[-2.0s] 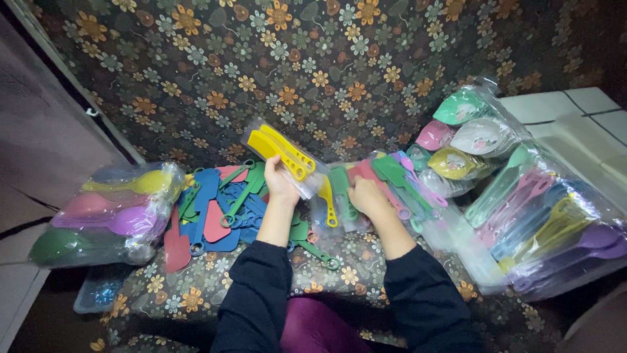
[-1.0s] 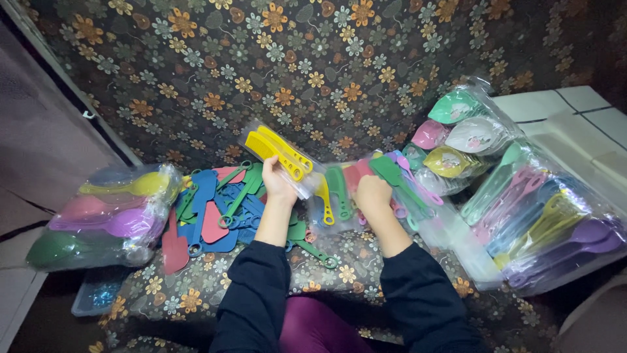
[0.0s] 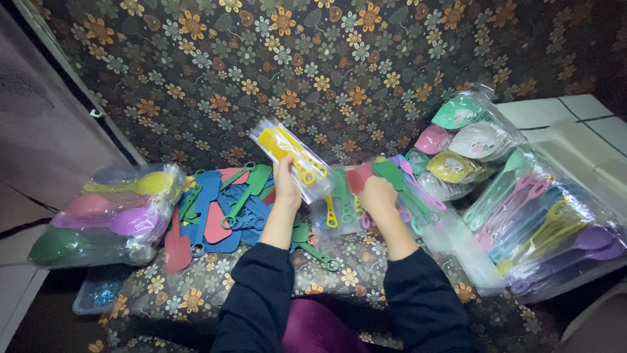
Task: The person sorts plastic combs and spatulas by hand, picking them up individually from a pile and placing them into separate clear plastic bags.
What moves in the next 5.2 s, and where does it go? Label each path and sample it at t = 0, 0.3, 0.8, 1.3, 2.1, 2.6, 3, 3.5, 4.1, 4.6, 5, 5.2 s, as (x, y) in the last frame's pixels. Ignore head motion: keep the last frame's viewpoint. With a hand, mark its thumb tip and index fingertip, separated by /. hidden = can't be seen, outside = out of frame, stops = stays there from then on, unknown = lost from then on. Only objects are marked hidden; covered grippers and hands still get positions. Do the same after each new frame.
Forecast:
bundle of bagged yellow combs: (291, 158) (296, 149) (278, 148) (285, 154) (306, 159) (320, 154) (338, 163) (336, 184) (332, 187) (330, 190) (333, 189) (347, 178)
bagged yellow comb: (329, 207) (329, 207) (329, 207) (333, 189) hidden hidden hidden hidden hidden hidden hidden hidden
bagged red and green combs: (377, 176) (374, 155) (396, 174) (393, 180) stops
left hand: (292, 153)/(287, 147) (307, 158)/(285, 143) (287, 154)/(266, 145) (273, 157)/(289, 141) (300, 158)/(298, 148) (331, 164)/(317, 147) (325, 159)/(338, 158) (312, 163)/(297, 132) (301, 151)/(293, 146) (306, 152)/(301, 152) (294, 152)/(294, 146) (290, 150)/(287, 141)
right hand: (363, 194)/(371, 193) (380, 169)/(382, 173) (364, 171)/(369, 178) (331, 200)/(340, 207) (357, 202)/(353, 196) (353, 160)/(356, 145) (324, 190)/(343, 153) (332, 208)/(321, 201) (333, 191)/(323, 176) (320, 222)/(318, 175) (332, 188)/(318, 176) (343, 187)/(340, 164)

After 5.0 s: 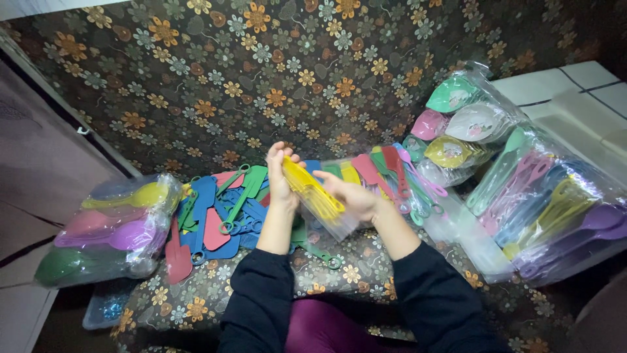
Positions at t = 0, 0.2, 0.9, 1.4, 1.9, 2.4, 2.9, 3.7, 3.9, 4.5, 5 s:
bundle of bagged yellow combs: (313, 191) (320, 181) (347, 176) (354, 189) stops
bagged red and green combs: (388, 172) (388, 172) (388, 172) (391, 165) (391, 164) (391, 160) (388, 164) (399, 165) (387, 147) (337, 188) (334, 194)
left hand: (282, 151)/(282, 145) (278, 149)/(276, 139) (315, 190)/(304, 181) (314, 185)/(303, 181) (350, 199)/(338, 189) (381, 207)/(362, 184) (383, 226)/(360, 177) (370, 192)/(355, 178) (357, 176)/(352, 168) (336, 172)/(334, 166) (332, 170)/(315, 158)
right hand: (323, 185)/(309, 173) (334, 183)/(330, 159) (348, 190)/(355, 180) (388, 182)/(412, 158) (395, 179)/(411, 161) (386, 172)/(406, 157) (382, 179)/(398, 161) (396, 178)/(411, 155) (375, 169)/(390, 138) (341, 177)/(350, 158) (346, 172)/(349, 158)

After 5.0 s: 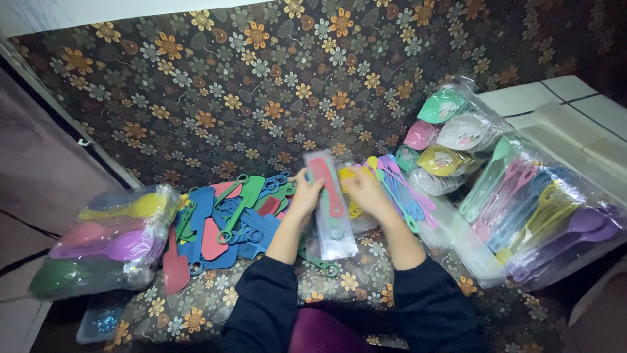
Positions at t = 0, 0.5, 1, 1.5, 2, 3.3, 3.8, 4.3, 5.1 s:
bagged yellow comb: (372, 187) (368, 185) (375, 164) (347, 172) (347, 190) stops
bagged red and green combs: (330, 199) (332, 203) (331, 205) (331, 205) (323, 183) stops
left hand: (328, 179)/(312, 167) (328, 189)/(322, 178) (327, 192)/(322, 178) (325, 187)/(322, 175) (341, 198)/(341, 193) (353, 206)/(351, 189) (353, 197)/(349, 183) (335, 184)/(335, 177) (347, 204)/(343, 189)
right hand: (342, 180)/(344, 167) (369, 197)/(385, 188) (373, 173)/(384, 159) (349, 180)/(356, 164) (349, 191)/(350, 180) (366, 186)/(359, 184) (421, 156)/(419, 151) (362, 186)/(366, 189) (361, 186)/(357, 185)

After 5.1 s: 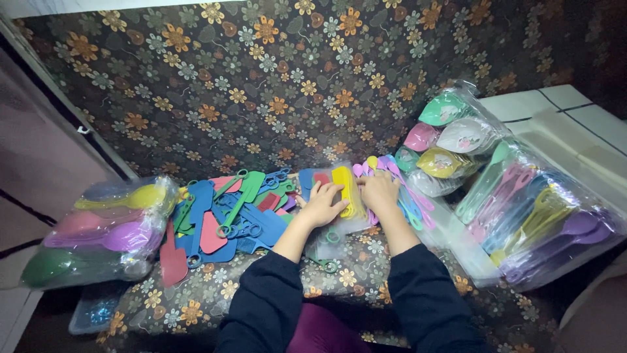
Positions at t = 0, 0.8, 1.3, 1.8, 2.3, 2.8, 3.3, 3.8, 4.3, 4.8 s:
bunch of pastel long spoons: (398, 191) (387, 185) (381, 181) (383, 182) (376, 180) (407, 168) stops
clear plastic bag: hidden hidden hidden hidden hidden (417, 195) (417, 200) (421, 198) (327, 182) (326, 198)
left hand: (347, 201)/(343, 187) (347, 200)/(344, 184) (347, 198)/(342, 186) (345, 195)/(341, 185) (345, 195)/(341, 186) (345, 194)/(342, 186) (345, 193)/(342, 186) (345, 194)/(342, 186) (314, 162)/(314, 150) (298, 161)/(299, 155)
right hand: (361, 184)/(356, 183) (357, 171)/(371, 169) (393, 158)/(394, 157) (389, 188)/(399, 172) (373, 185)/(382, 174) (418, 211)/(423, 206) (419, 208)/(428, 206) (427, 189)/(425, 191) (325, 168)/(322, 158) (345, 175)/(344, 171)

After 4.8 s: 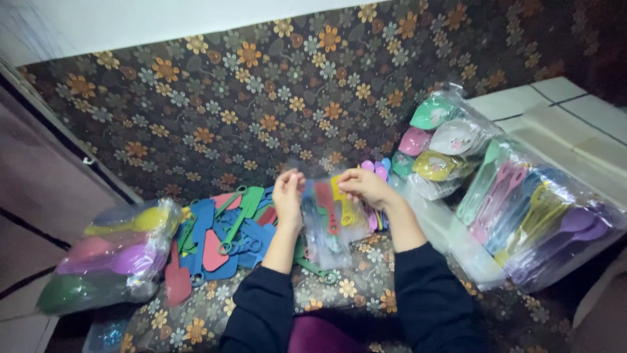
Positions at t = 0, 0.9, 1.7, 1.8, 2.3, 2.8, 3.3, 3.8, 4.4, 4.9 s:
dark red comb: (266, 217) (266, 217) (266, 217) (266, 217) (268, 207) (270, 197) (251, 177) (278, 156) (352, 172) (368, 161)
left hand: (293, 176)/(294, 170) (297, 175)/(299, 177) (316, 184)/(311, 179) (322, 189)/(318, 184) (283, 218)/(275, 213) (282, 196)/(267, 196) (262, 177)/(248, 165) (272, 176)/(255, 176) (322, 187)/(323, 189) (319, 191)/(317, 193)
right hand: (339, 187)/(338, 183) (337, 214)/(340, 211) (337, 177)/(338, 175) (333, 178)/(334, 172) (334, 183)/(335, 183) (336, 181)/(337, 180) (333, 181)/(334, 180) (330, 183)/(330, 179) (323, 182)/(323, 179) (363, 159)/(397, 137)

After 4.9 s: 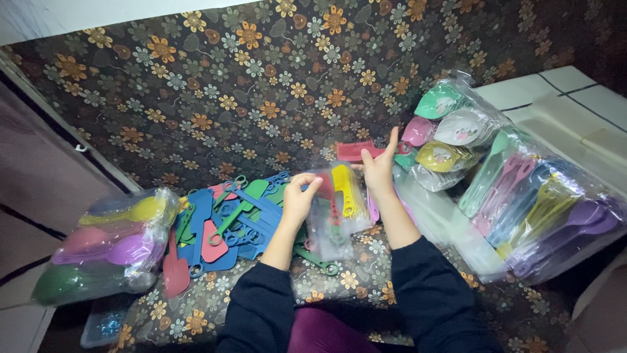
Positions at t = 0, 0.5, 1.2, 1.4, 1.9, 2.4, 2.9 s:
dark red comb: (370, 151) (369, 144) (365, 142) (360, 144) (346, 156) (350, 160) (350, 164)
left hand: (320, 180)/(318, 182) (326, 182)/(327, 184) (328, 185)/(330, 187) (329, 185)/(330, 187) (332, 186)/(330, 191) stops
right hand: (366, 149)/(401, 126) (366, 146)/(404, 131) (358, 147)/(362, 144) (354, 148)/(358, 147) (336, 160)/(338, 151) (365, 147)/(376, 129) (359, 152)/(369, 129)

